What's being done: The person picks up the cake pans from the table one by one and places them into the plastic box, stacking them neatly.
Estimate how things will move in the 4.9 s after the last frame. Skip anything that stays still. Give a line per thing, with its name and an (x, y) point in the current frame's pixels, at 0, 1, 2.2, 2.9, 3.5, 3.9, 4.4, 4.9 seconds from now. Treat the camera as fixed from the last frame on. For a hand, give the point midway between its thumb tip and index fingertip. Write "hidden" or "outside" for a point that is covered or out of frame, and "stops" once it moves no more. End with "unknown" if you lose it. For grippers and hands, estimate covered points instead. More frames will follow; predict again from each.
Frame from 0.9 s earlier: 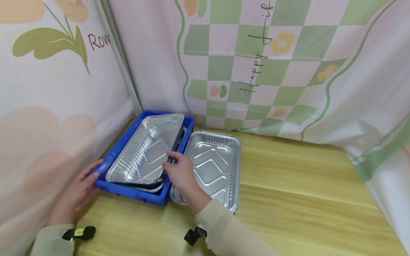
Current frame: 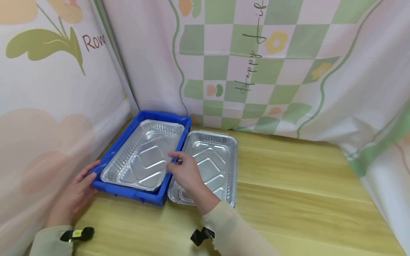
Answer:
right hand: (175, 162) (187, 162) (220, 159) (240, 156) (246, 160) (245, 164) (242, 166) (241, 168)

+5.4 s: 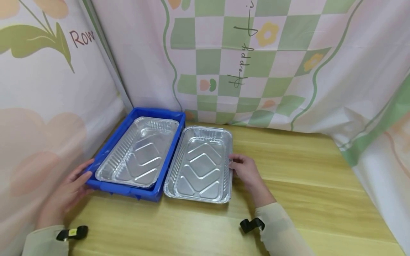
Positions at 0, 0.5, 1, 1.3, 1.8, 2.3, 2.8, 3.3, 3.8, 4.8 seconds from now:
rectangular aluminum foil cake pan: (201, 164) (201, 163) (201, 162) (202, 161) (204, 161) (200, 158) (192, 153) (182, 150) (172, 150) (158, 149)
right hand: (238, 161) (238, 160) (239, 159) (240, 158) (242, 156) (239, 155) (235, 151) (225, 147) (216, 147) (201, 146)

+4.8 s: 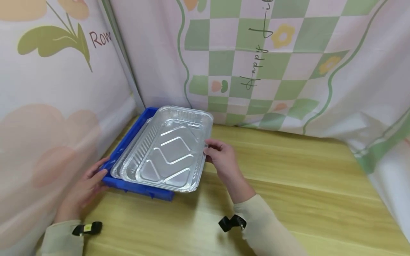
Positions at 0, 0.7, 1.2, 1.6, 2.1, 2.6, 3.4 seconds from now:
rectangular aluminum foil cake pan: (170, 148) (162, 146) (156, 144) (154, 146) (155, 145) (155, 147) (155, 149)
right hand: (212, 146) (202, 144) (195, 141) (191, 141) (190, 142) (192, 146) (192, 152)

